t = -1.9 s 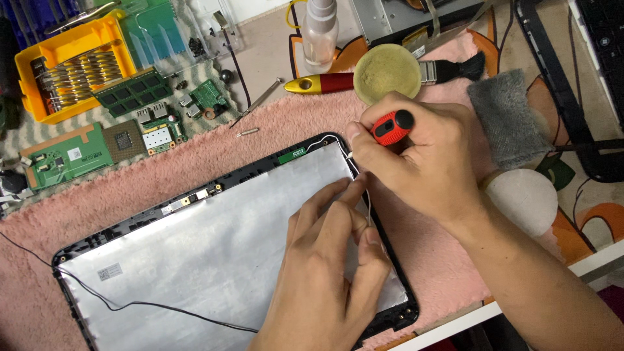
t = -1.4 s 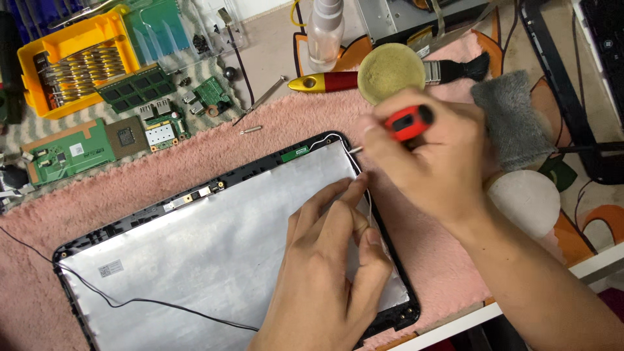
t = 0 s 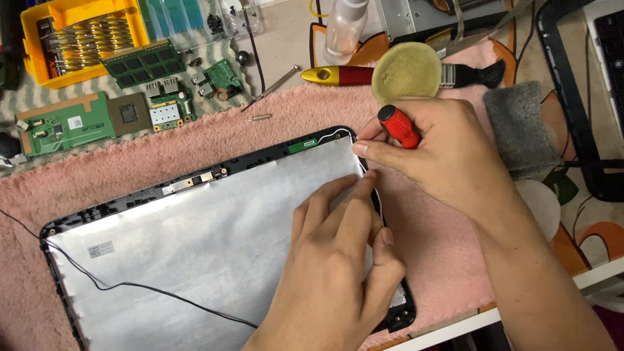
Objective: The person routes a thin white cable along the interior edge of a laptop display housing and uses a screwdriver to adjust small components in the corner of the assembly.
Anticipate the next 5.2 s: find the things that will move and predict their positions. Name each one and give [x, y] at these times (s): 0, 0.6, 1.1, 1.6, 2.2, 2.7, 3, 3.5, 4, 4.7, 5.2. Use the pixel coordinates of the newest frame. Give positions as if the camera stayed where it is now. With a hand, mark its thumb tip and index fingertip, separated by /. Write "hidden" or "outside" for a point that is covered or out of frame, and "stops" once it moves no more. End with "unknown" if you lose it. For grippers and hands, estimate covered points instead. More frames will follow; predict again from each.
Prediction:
red and black screwdriver: [400, 128] [398, 128] [396, 129] [395, 128] [450, 88] [472, 135] [459, 185] [429, 205] [428, 207] [433, 214] [442, 238]
thin white cable: [378, 200] [367, 174] [367, 191] [376, 198] [379, 218] [381, 231] [383, 247] stops
foil-lined laptop display housing: [224, 253] [224, 253] [224, 253] [224, 253] [225, 270] [219, 280] stops
left hand: [385, 244]/[378, 225] [393, 240]/[380, 228] [364, 247]/[355, 245] [406, 256]/[390, 262] [404, 269]/[392, 272] [396, 282]/[391, 284] [400, 294]/[385, 297] [398, 292]/[388, 297] [392, 293]/[388, 295] [395, 293]/[387, 295] [399, 292]/[395, 285]
right hand: [356, 147]/[360, 137] [356, 149]/[362, 138] [357, 147]/[363, 141] [357, 147]/[362, 142] [414, 93]/[396, 115] [438, 126]/[402, 136] [420, 179]/[409, 157] [396, 192]/[389, 181] [396, 193]/[386, 183] [398, 199]/[386, 190] [403, 226]/[398, 215]

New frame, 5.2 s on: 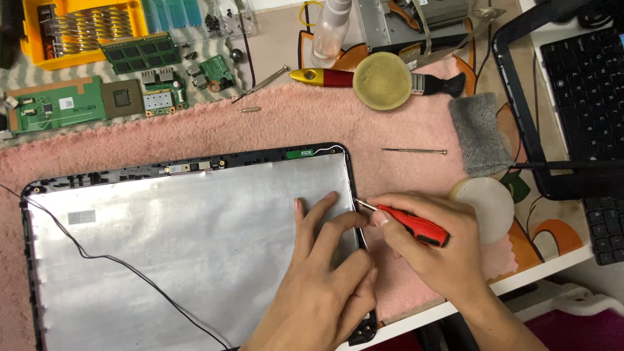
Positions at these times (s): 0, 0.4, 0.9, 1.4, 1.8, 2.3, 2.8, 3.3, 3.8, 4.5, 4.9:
red and black screwdriver: [411, 224] [408, 226] [405, 232] [404, 235] [398, 238] [398, 212] [396, 193] [396, 193] [394, 190] [429, 228] [429, 220]
thin white cable: [359, 231] [358, 232] [360, 233] [359, 233] [358, 233] [357, 239] [359, 218] [357, 224] [358, 229] [362, 239] [362, 240]
left hand: [372, 271]/[369, 266] [372, 272]/[371, 265] [372, 272]/[370, 264] [372, 270]/[369, 264] [370, 270]/[371, 257] [362, 273]/[359, 274] [375, 268]/[371, 271] [355, 271]/[350, 281] [360, 276]/[357, 289] [374, 283]/[371, 288] [376, 282]/[371, 289]
right hand: [377, 214]/[373, 204] [375, 212]/[366, 203] [375, 217]/[366, 208] [375, 218]/[366, 210] [372, 216]/[365, 209] [368, 209]/[362, 203] [373, 206]/[361, 214] [370, 202]/[362, 214] [371, 204]/[359, 209] [390, 231]/[385, 222] [391, 214]/[388, 231]

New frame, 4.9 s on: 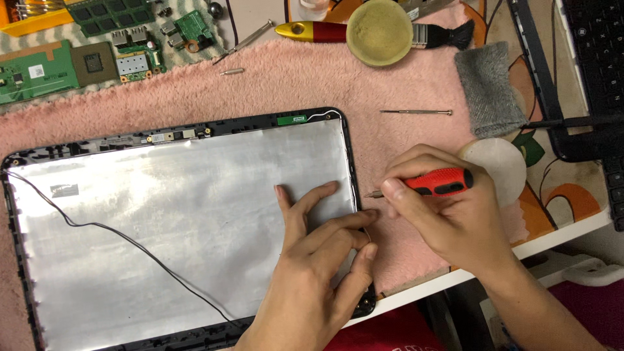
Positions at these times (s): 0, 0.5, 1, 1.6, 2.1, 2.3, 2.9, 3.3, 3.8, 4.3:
red and black screwdriver: [429, 183] [428, 180] [418, 181] [409, 189] [403, 180] [405, 179] stops
thin white cable: [357, 208] [356, 207] [355, 207] [355, 208] [363, 229] [363, 232] [362, 225] stops
left hand: [371, 251]/[367, 258] [370, 249]/[367, 257] [368, 250]/[366, 256] [370, 251]/[367, 255] [373, 255]/[361, 268] [370, 261]/[361, 269] [370, 266]/[362, 277] [359, 258]/[348, 273] [359, 253]/[367, 254] [375, 254]/[374, 267]
right hand: [388, 179]/[386, 197] [381, 183]/[393, 176] [371, 186]/[389, 178] [358, 201]/[387, 183] [349, 199]/[382, 184] [352, 197]/[386, 183] stops

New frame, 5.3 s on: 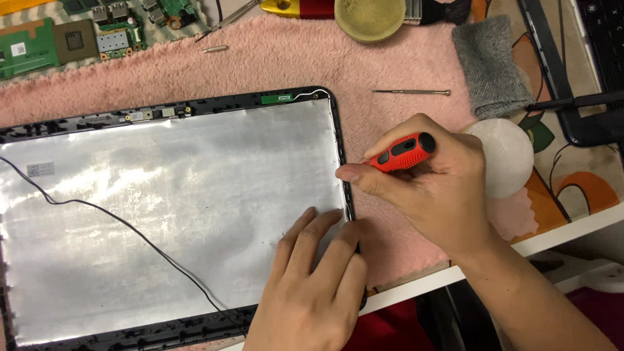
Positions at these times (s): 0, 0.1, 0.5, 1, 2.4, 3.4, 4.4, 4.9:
red and black screwdriver: [399, 154] [400, 154] [417, 188] [409, 199] [413, 193] [412, 196] stops
thin white cable: [347, 203] [348, 203] [348, 205] [347, 207] [351, 234] [355, 254] [362, 249] [359, 240]
left hand: [346, 254]/[348, 277] [348, 256]/[352, 271] [353, 257]/[354, 266] [351, 264]/[348, 279] [345, 295]/[330, 291] [348, 305]/[336, 294] [371, 292]/[372, 305] [368, 289]/[365, 298]
right hand: [338, 172]/[377, 162] [343, 175]/[375, 160] [366, 199]/[389, 188] [355, 209]/[380, 197] [355, 204]/[383, 194] [354, 204]/[396, 217] [354, 212]/[395, 215] [352, 211]/[390, 207]

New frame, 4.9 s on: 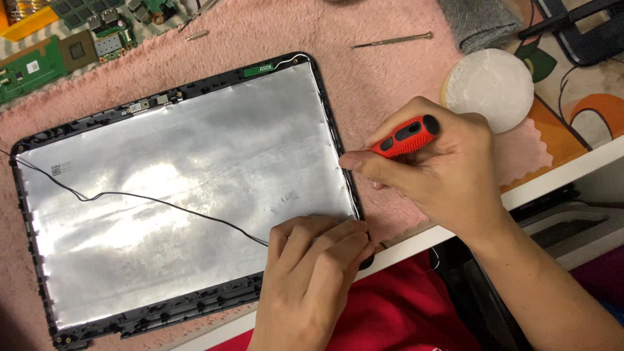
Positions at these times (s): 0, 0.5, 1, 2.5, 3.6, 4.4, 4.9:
left hand: [368, 238]/[362, 242] [371, 237]/[364, 241] [369, 240]/[360, 242] [320, 214]/[319, 215] [348, 212]/[348, 213] [341, 216]/[336, 220] [347, 203]/[340, 215]
right hand: [341, 164]/[378, 153] [342, 169]/[379, 160] [340, 175]/[372, 162] [340, 169]/[375, 159] [341, 174]/[373, 164] stops

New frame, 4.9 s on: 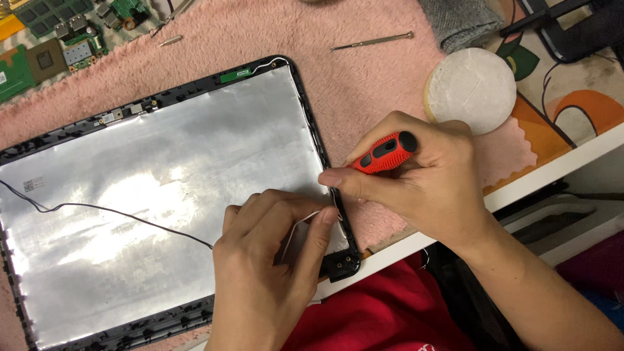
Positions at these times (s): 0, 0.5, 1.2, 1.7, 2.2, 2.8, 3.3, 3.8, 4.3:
red and black screwdriver: [380, 155] [380, 155] [379, 154] [377, 155] [419, 181] [410, 212] [410, 211] [421, 214] [411, 226]
thin white cable: [333, 200] [336, 203] [337, 207] [335, 205] [334, 205] [334, 216] [336, 218] stops
left hand: [329, 212]/[323, 224] [345, 233]/[340, 240] [349, 262]/[350, 254] [345, 264]/[356, 251] [346, 267]/[355, 256] [338, 267]/[355, 256] [344, 261]/[339, 267] [350, 269]/[353, 259] [348, 267]/[352, 260]
right hand: [323, 180]/[354, 171] [321, 179]/[355, 171] [320, 181]/[353, 171] [319, 179]/[353, 171] [358, 211]/[382, 199] [361, 226]/[374, 220] [357, 225]/[378, 220] [370, 222]/[384, 222] [360, 231]/[379, 227]

